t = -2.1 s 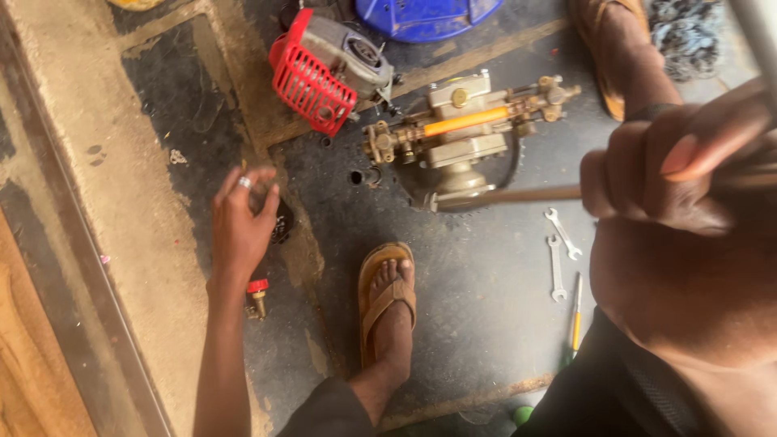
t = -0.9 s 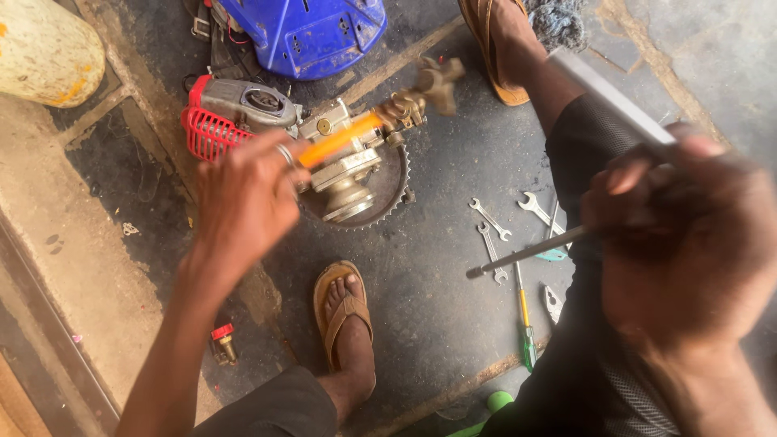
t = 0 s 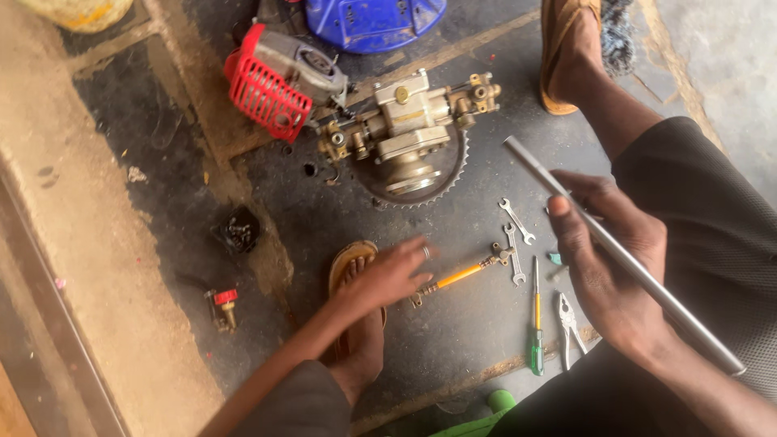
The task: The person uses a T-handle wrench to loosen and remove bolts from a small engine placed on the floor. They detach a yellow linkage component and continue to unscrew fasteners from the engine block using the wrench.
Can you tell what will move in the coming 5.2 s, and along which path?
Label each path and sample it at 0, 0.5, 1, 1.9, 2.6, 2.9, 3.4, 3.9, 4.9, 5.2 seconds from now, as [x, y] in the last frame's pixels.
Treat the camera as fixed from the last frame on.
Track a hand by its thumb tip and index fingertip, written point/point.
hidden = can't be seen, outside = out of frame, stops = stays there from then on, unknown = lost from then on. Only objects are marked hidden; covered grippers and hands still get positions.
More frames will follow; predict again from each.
steel T-handle wrench: [601, 240] [475, 244] [551, 199] [503, 108] [514, 114] [508, 116] [501, 118] [517, 130] [501, 163] [568, 164]
metal pump engine block: [409, 125] [409, 125] [409, 125] [409, 125] [386, 119] [386, 117] [387, 118] [388, 121] [374, 118] [372, 118]
left hand: [433, 279]/[442, 251] [495, 336]/[492, 337] [398, 296]/[396, 253] [392, 176]/[393, 121] [358, 161]/[388, 120] [364, 172]/[385, 156] [367, 164]/[390, 139] [372, 165]/[386, 157] [361, 197]/[384, 134] [359, 192]/[385, 132]
right hand: [552, 203]/[547, 182] [460, 243]/[453, 246] [550, 223]/[551, 197] [506, 129]/[502, 93] [522, 131]/[516, 97] [505, 130]/[503, 95] [511, 129]/[511, 96] [512, 140]/[516, 109] [504, 177]/[501, 159] [543, 177]/[564, 147]

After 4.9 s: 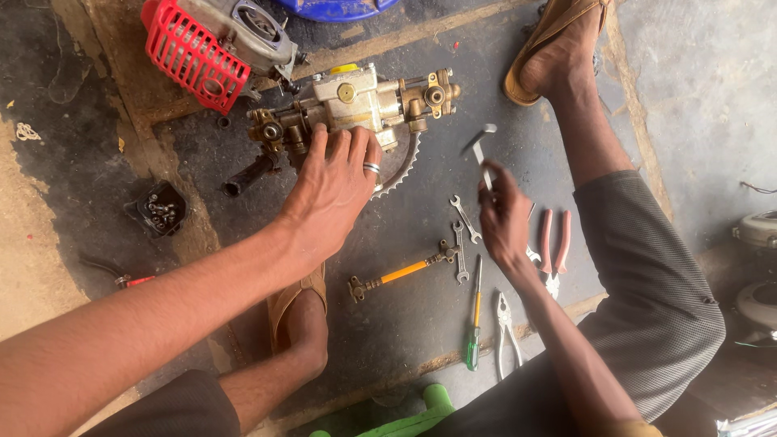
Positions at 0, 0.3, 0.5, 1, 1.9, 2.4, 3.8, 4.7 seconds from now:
steel T-handle wrench: [484, 170] [571, 194] [494, 175] [533, 142] [545, 132] [526, 153] [640, 397] [562, 348]
metal pump engine block: [352, 117] [350, 116] [345, 116] [352, 105] [361, 110] [367, 133] stops
small brass valve with black seal: hidden hidden hidden hidden hidden hidden [430, 207] [405, 220]
left hand: [330, 203]/[360, 132] [327, 197]/[363, 131] [323, 199]/[358, 126] [324, 178]/[362, 112] [334, 182]/[353, 126] [422, 101]/[458, 62] [418, 204]/[430, 188] [404, 214]/[440, 180]
right hand: [486, 185]/[485, 166] [540, 204]/[569, 175] [494, 185]/[500, 160] [521, 162]/[529, 139] [539, 139]/[541, 127] [520, 159]/[521, 156] [572, 406]/[604, 382] [527, 376]/[555, 337]

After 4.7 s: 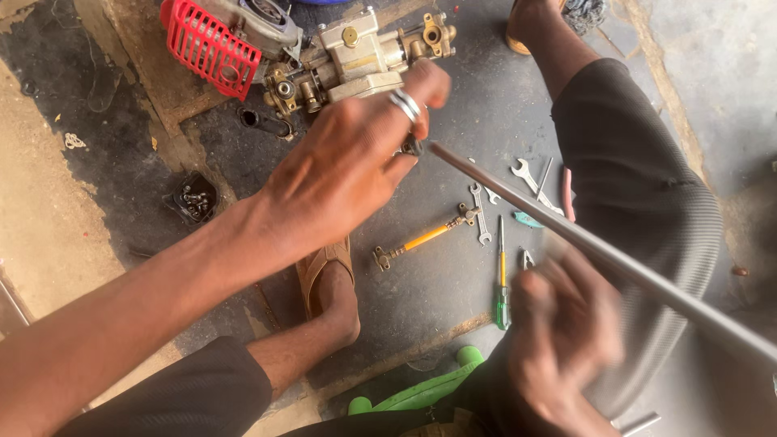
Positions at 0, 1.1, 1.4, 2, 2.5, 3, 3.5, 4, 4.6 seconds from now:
steel T-handle wrench: [577, 249] [607, 237] [562, 231] [551, 212] [583, 287] [545, 301] [548, 313] [527, 274] [544, 284]
small brass valve with black seal: [412, 147] [443, 177] [432, 215] [419, 225] [394, 183] [405, 183] [371, 173] [391, 191] [386, 195]
left hand: [411, 145]/[440, 97] [430, 180]/[463, 163] [411, 226]/[448, 201] [405, 242]/[440, 215] [381, 187]/[418, 172] [391, 177]/[427, 180] [365, 161]/[396, 171] [387, 183]/[409, 190] [383, 185]/[400, 181]
right hand: [544, 280]/[569, 242] [585, 258]/[598, 231] [550, 260]/[557, 228] [534, 249]/[551, 214] [554, 305]/[565, 281] [528, 322]/[530, 296] [520, 311]/[520, 289] [525, 301]/[521, 278] [523, 305]/[516, 285]

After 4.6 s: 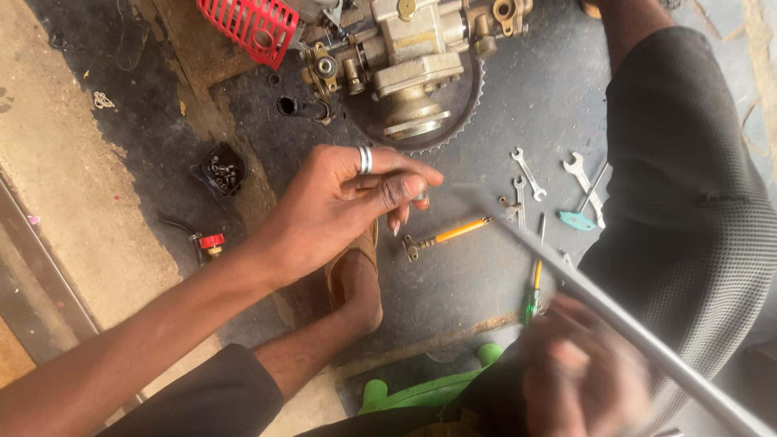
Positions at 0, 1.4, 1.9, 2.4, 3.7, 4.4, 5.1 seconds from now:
steel T-handle wrench: [589, 310] [550, 256] [543, 249] [541, 240] [462, 222] [471, 210] [469, 208]
small brass valve with black seal: [419, 197] [466, 332] [459, 340] [405, 300] [417, 166] [418, 163] [412, 159]
left hand: [417, 187]/[436, 181] [452, 335]/[488, 306] [452, 338]/[493, 319] [427, 315]/[441, 296] [438, 188]/[432, 174] stops
right hand: [563, 332]/[555, 304] [536, 280]/[523, 251] [533, 277]/[519, 249] [531, 271]/[521, 243] [469, 236]/[468, 221] [478, 236]/[474, 220] [477, 232]/[473, 221]

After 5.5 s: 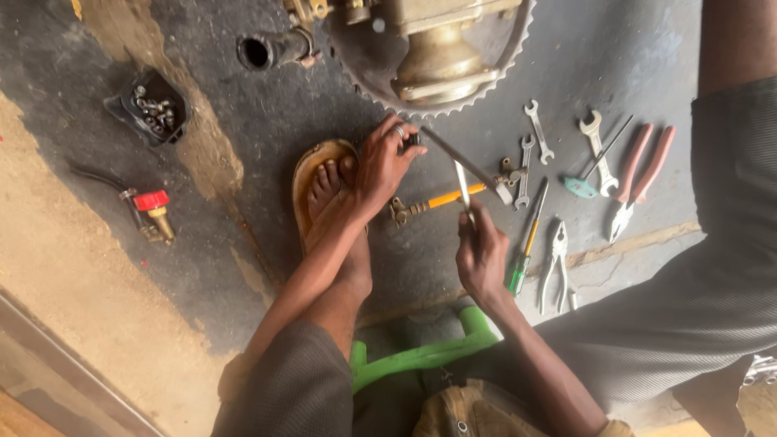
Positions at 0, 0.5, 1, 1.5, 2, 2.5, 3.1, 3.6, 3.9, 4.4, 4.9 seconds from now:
steel T-handle wrench: [463, 186] [465, 181] [462, 186] [455, 186] [460, 184] [468, 179] [486, 176] [484, 172] [486, 174] [485, 172] [487, 167]
small brass valve with black seal: [413, 140] [420, 140] [417, 134] [410, 135] [413, 137] [415, 143] [415, 143] [415, 144] [410, 152] [401, 165] [410, 200]
left hand: [424, 152]/[416, 134] [421, 150]/[413, 132] [420, 147]/[414, 130] [419, 145]/[412, 124] [420, 148]/[413, 126] [421, 151]/[413, 125] [399, 173]/[387, 135] [413, 158]/[410, 138] [397, 168]/[395, 136] [399, 181]/[397, 165] [385, 186]/[385, 150]
right hand: [469, 218]/[463, 205] [471, 216]/[465, 210] [466, 216]/[463, 202] [461, 215]/[461, 198] [467, 212]/[463, 197] [470, 211]/[465, 200] [484, 210]/[481, 197] [482, 206]/[477, 194] stops

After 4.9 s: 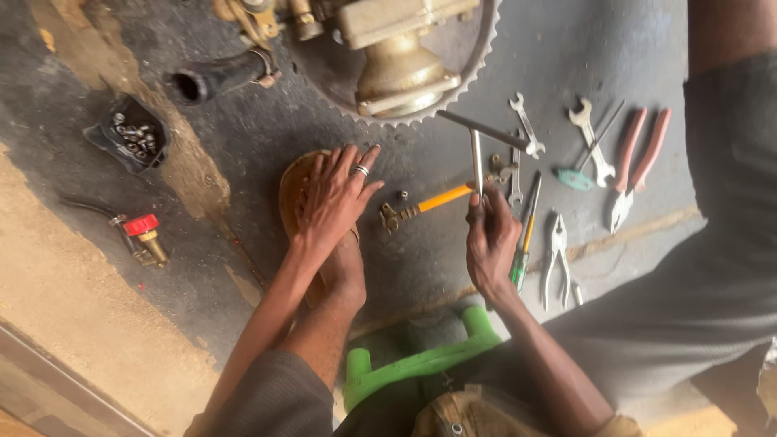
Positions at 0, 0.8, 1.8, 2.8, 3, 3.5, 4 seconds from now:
small brass valve with black seal: [402, 195] hidden [367, 178] [367, 184] [379, 185] hidden hidden
left hand: [376, 183]/[373, 146] [396, 199]/[384, 176] [375, 183]/[371, 164] [358, 193]/[360, 171] [355, 193]/[376, 174] [378, 181]/[395, 167] [370, 191]/[370, 178]

